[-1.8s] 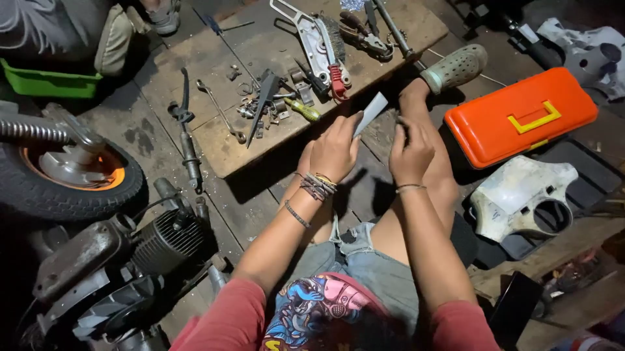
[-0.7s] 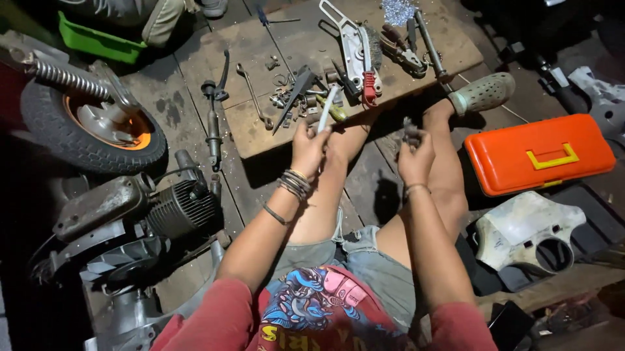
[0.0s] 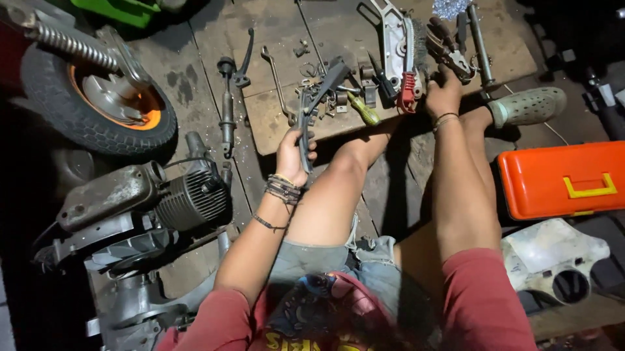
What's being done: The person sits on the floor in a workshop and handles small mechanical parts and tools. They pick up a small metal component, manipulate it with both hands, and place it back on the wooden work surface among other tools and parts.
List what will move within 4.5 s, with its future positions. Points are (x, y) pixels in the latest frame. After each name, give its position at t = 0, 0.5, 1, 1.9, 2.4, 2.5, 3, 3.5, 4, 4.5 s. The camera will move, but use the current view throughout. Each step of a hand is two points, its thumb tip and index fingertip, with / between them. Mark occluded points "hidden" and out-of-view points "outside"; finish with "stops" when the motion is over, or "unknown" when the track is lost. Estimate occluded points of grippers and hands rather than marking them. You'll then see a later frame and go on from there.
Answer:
curved gray plastic strip: (305, 141) (356, 107) (443, 60) (431, 61) (433, 69) stops
pointed dark plastic trim piece: (329, 82) (329, 82) (333, 80) (287, 63) (276, 91) (274, 90) (274, 83) stops
left hand: (299, 128)/(300, 129) (359, 117)/(347, 107) (333, 106)/(323, 96) (285, 89)/(284, 83) (284, 111)/(274, 110) (287, 111)/(275, 109) (310, 114)/(306, 100) (311, 121)/(310, 109) (314, 124)/(309, 107) (327, 117)/(323, 101)
right hand: (431, 80)/(441, 65) (357, 137)/(362, 118) (440, 92)/(447, 75) (422, 84)/(427, 71) (336, 104)/(338, 87) (339, 104)/(340, 89) (339, 104)/(338, 95) (333, 110)/(337, 102) (336, 118)/(339, 106) (341, 117)/(346, 109)

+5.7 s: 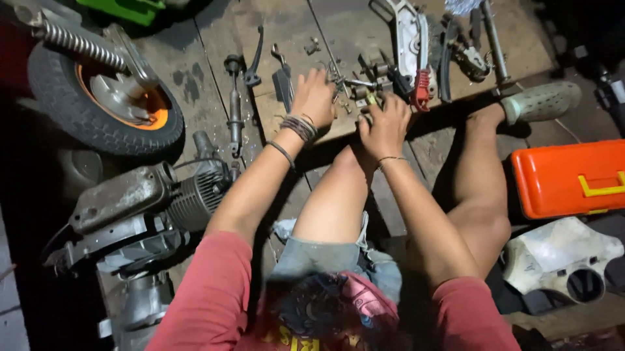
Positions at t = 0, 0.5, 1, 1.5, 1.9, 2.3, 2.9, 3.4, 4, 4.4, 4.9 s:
thin metal screw: hidden hidden hidden hidden (312, 73) (300, 91) (303, 85) (323, 34) (332, 73) (315, 73) hidden
small metal clamp bracket: (383, 93) (383, 93) (383, 93) (383, 93) (383, 93) (383, 93) (383, 93) (383, 93) (383, 93) (383, 93) (365, 86)
left hand: (330, 104)/(329, 91) (331, 102)/(330, 87) (344, 82)/(348, 72) (338, 74)/(338, 63) (308, 74)/(303, 69) (294, 89)/(296, 87) (295, 86)/(302, 90) (313, 35)/(317, 41) (326, 76)/(328, 70) (300, 74)/(309, 72) (359, 98)/(361, 91)
right hand: (361, 118)/(366, 114) (361, 112)/(364, 108) (359, 110)/(362, 106) (365, 110)/(369, 105) (376, 115)/(379, 105) (373, 110)/(375, 101) (371, 107)/(376, 98) (381, 97)/(387, 90) (389, 96)/(400, 83) (392, 103)/(398, 94) (376, 103)/(381, 98)

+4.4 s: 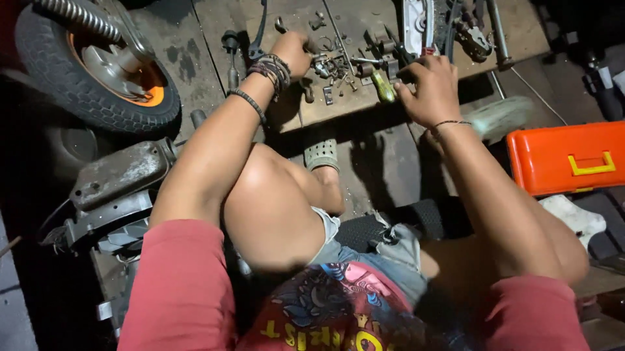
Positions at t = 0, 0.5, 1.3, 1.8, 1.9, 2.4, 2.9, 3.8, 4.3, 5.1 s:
curved gray plastic strip: (450, 37) (450, 37) (450, 37) (450, 37) (450, 37) (450, 37) (450, 37) (450, 37) (450, 37) (430, 14)
thin metal screw: (318, 56) hidden hidden hidden hidden hidden hidden hidden (350, 35) (361, 47)
small metal clamp bracket: (393, 68) (371, 66) (390, 72) (390, 73) (390, 73) (391, 77) (392, 75) (382, 72) stops
left hand: (303, 56)/(312, 54) (367, 80)/(368, 73) (387, 89)/(390, 81) (396, 87)/(393, 74) (396, 87)/(394, 74) (399, 90)/(392, 79) (398, 88)/(397, 75) (370, 48)/(361, 44) (339, 34)/(345, 35) (351, 46)/(360, 59)
right hand: (399, 85)/(405, 77) (385, 84)/(390, 80) (398, 82)/(394, 92) (400, 76)/(395, 98) (401, 77)/(398, 98) (402, 79)/(396, 99) (408, 78)/(400, 99) (443, 56)/(431, 61) (444, 71)/(450, 69) (430, 46)/(438, 55)

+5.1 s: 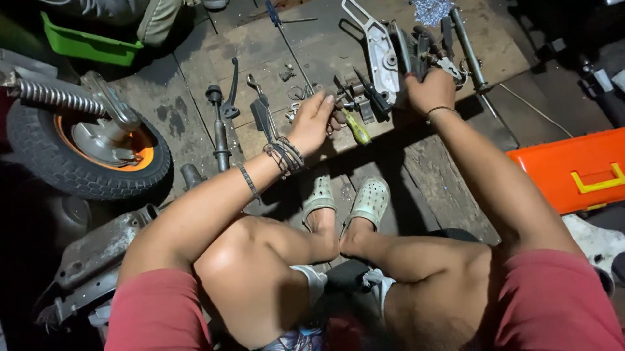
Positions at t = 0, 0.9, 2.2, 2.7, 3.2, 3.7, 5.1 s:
curved gray plastic strip: (404, 54) (427, 68) stops
small dark metal latch part: hidden hidden hidden hidden hidden (449, 78) (435, 126)
thin metal screw: (338, 96) (267, 72) hidden hidden hidden hidden (399, 116)
left hand: (328, 97)/(339, 106) (257, 74)/(270, 79) (271, 101)/(274, 112) (295, 110)/(297, 119) (295, 108)/(297, 116) (306, 113)/(307, 116) (387, 123)/(387, 114)
right hand: (412, 78)/(423, 84) (377, 99)/(388, 91) (414, 104)/(427, 91) (426, 104)/(435, 95) (422, 97)/(433, 95) (438, 84)/(448, 85) (455, 130)/(457, 122)

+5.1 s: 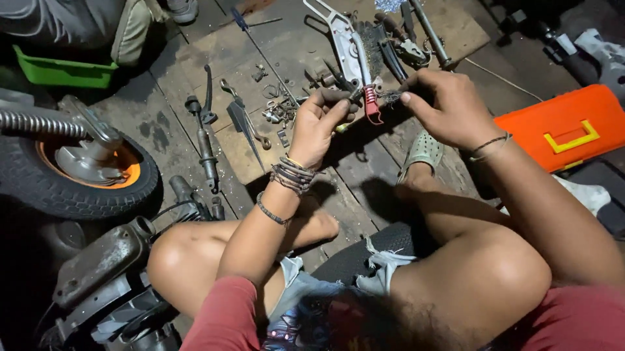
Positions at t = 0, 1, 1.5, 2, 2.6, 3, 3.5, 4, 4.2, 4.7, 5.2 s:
small dark metal latch part: (390, 98) (376, 87) (381, 89) (380, 103) (379, 105) (379, 103) (401, 97) (375, 111) (388, 98) (378, 110) (379, 111)
thin metal screw: (354, 95) (360, 101) (365, 107) (370, 114) hidden hidden hidden hidden hidden (364, 111) (362, 111)
left hand: (344, 103)/(344, 95) (353, 108)/(351, 101) (353, 109)/(355, 103) (371, 119)/(369, 110) (370, 120)/(366, 110) (351, 109)/(362, 115) stops
right hand: (408, 99)/(409, 91) (392, 91)/(392, 76) (381, 101)/(383, 89) (377, 115)/(379, 118) (382, 104)/(394, 118) (387, 102)/(393, 118) (414, 99)/(412, 91) (393, 111)/(393, 106) (406, 99)/(409, 91) (399, 110)/(396, 103) (398, 105)/(390, 95)

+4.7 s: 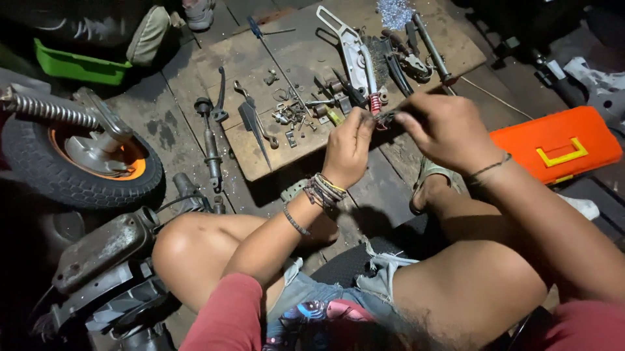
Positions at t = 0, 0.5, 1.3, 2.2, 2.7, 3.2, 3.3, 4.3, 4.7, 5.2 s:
small dark metal latch part: (387, 118) (388, 117) (391, 118) (397, 113) (403, 106) (384, 120) (382, 122) (386, 121) (387, 121) (411, 106)
right hand: (406, 119)/(404, 112) (406, 113)/(399, 104) (408, 116)/(406, 109) (410, 118)/(410, 105) (416, 106)/(415, 97) (399, 121)/(398, 111) (404, 119)/(400, 109) (404, 124)/(404, 114) (406, 127)/(405, 115) (426, 113)/(425, 105)

